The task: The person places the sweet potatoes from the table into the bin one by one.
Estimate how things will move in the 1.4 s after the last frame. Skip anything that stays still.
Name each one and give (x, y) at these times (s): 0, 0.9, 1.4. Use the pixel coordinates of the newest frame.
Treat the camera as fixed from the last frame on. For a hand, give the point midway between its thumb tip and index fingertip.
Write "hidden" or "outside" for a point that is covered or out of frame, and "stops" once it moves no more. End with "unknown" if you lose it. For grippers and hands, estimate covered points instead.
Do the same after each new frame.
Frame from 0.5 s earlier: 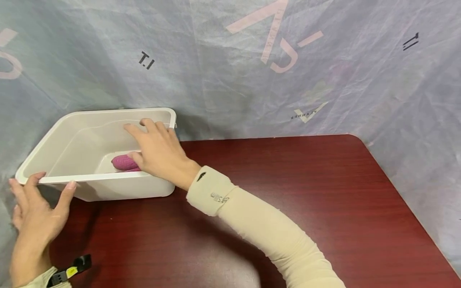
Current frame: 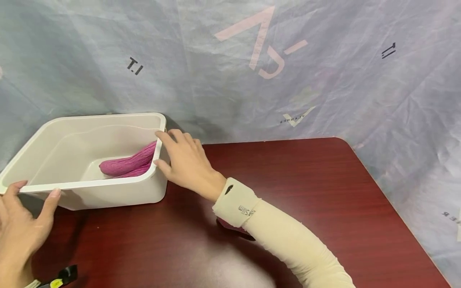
right hand: (157, 147) (205, 184) (223, 203)

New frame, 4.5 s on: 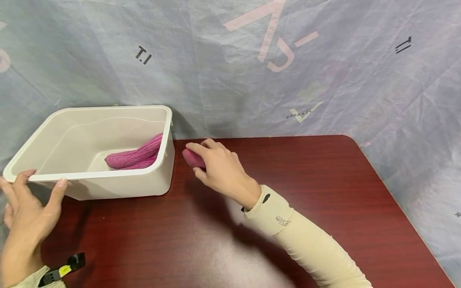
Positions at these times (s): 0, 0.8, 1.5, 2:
purple sweet potato: (204, 166) (147, 148) (127, 149) (127, 159)
right hand: (192, 157) (135, 141) (100, 144) (105, 147)

